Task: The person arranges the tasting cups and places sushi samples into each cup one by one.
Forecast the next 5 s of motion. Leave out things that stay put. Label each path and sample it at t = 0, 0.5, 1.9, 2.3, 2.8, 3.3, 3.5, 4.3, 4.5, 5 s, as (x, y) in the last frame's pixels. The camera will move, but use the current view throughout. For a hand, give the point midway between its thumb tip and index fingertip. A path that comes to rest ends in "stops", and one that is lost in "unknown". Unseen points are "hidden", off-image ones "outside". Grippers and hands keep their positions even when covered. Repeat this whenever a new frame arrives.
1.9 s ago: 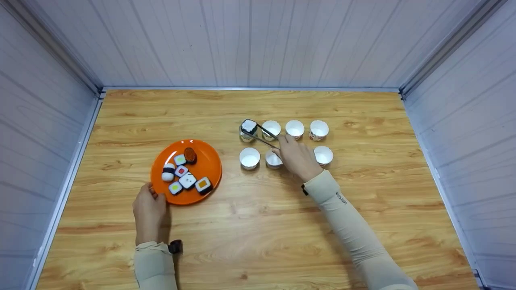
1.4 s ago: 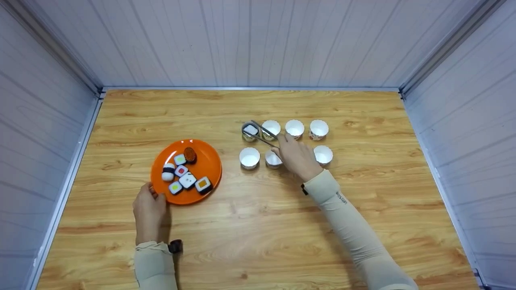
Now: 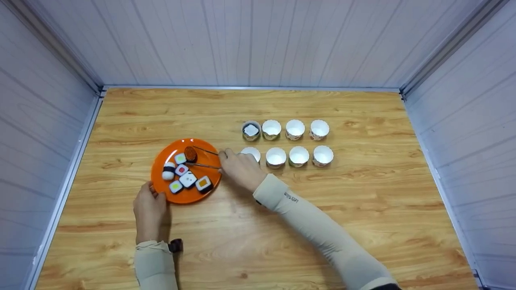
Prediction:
metal tongs: (209, 160) (210, 161) (288, 137) (287, 139) (288, 140) (259, 156) (248, 167) (225, 190) (224, 189) (231, 180)
red roe sushi: (190, 154) (191, 153) (272, 123) (271, 126) (272, 131) stops
square sushi roll with orange center: (204, 184) (204, 184) (204, 184) (204, 184) (204, 184) (204, 184) (204, 184) (204, 184) (203, 184) (210, 172)
right hand: (218, 160) (218, 160) (295, 143) (295, 145) (295, 146) (268, 160) (256, 171) (235, 193) (235, 194) (239, 181)

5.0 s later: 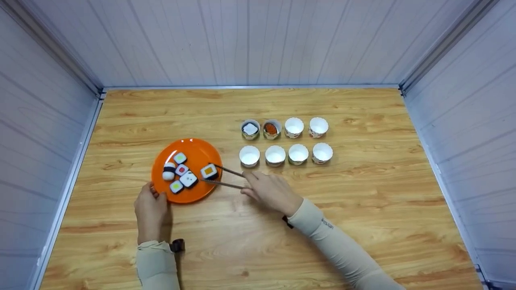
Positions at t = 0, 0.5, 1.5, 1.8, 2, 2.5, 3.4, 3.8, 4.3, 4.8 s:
metal tongs: (231, 179) (290, 143) (311, 136) (304, 137) (289, 141) (239, 155) (197, 162) (199, 161) (198, 161) (233, 150)
square sushi roll with orange center: (210, 172) (270, 130) (294, 124) stops
small sushi roll with green center: (180, 158) (180, 158) (180, 158) (180, 158) (180, 158) (180, 158) (180, 158) (180, 158) (181, 157) (214, 142)
right hand: (239, 180) (293, 149) (315, 140) (308, 142) (294, 147) (247, 158) (206, 165) (207, 164) (207, 164) (243, 155)

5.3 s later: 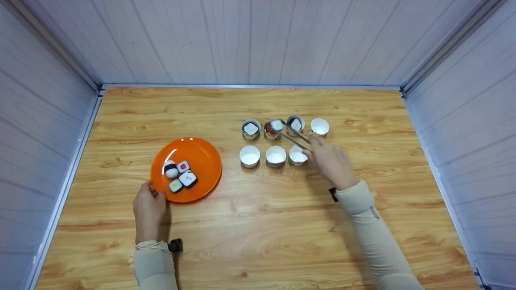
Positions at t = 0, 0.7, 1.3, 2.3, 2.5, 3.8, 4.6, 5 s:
metal tongs: (297, 138) (335, 139) (313, 146) (210, 183) (209, 183) (270, 164) (270, 165) (246, 163)
small sushi roll with green center: (277, 126) (319, 125) (316, 130) stops
square sushi roll with speckled white top: (188, 180) (188, 180) (188, 180) (188, 180) (187, 179) (250, 152) stops
right hand: (303, 145) (339, 148) (315, 150) (221, 186) (219, 187) (277, 170) (275, 171) (254, 169)

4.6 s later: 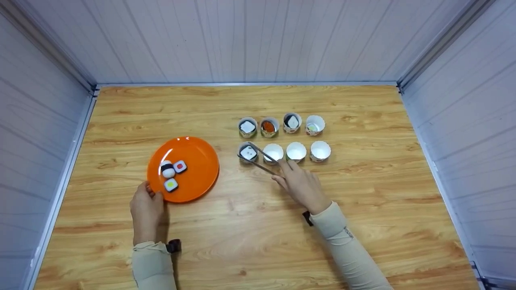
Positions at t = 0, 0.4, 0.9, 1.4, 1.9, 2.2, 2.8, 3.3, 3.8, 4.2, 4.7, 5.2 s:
metal tongs: (267, 163) (243, 162) (207, 169) (201, 170) (204, 171) (213, 170) (243, 164) (271, 160) (292, 161) (294, 162) (280, 162) (223, 178)
small sushi roll with red center: (180, 167) (180, 167) (180, 167) (180, 167) (183, 167) (193, 166) (221, 157) (250, 148) (272, 149) (272, 156) stops
right hand: (272, 169) (251, 167) (217, 173) (212, 174) (214, 175) (224, 174) (252, 169) (279, 165) (299, 168) (302, 169) (287, 169) (234, 182)

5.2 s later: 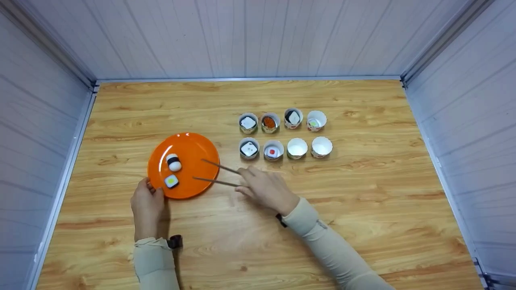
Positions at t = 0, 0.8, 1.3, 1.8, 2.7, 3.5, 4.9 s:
metal tongs: (223, 175) (194, 184) (194, 184) (208, 179) (269, 161) (313, 159) (295, 155)
small sushi roll with yellow center: (172, 181) (172, 181) (172, 180) (186, 174) (246, 148) (293, 145) (295, 151)
right hand: (234, 179) (205, 188) (205, 188) (219, 182) (276, 166) (318, 168) (304, 162)

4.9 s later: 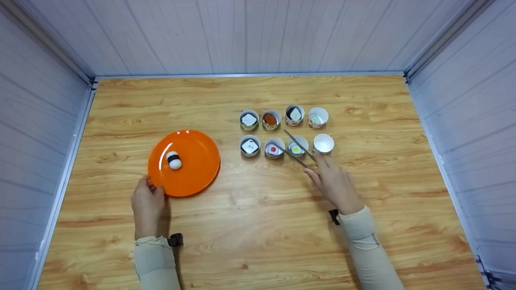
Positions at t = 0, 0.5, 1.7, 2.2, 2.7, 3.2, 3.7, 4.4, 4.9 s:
metal tongs: (297, 152) (249, 156) (193, 165) (193, 165) (197, 164) (222, 160) (263, 156) (330, 152) (340, 159)
white nigiri with black band: (174, 160) (174, 160) (174, 160) (174, 160) (177, 158) (201, 152) (242, 144) (313, 135) (326, 143)
right hand: (306, 160) (259, 160) (203, 167) (202, 169) (207, 168) (232, 164) (272, 162) (336, 162) (347, 168)

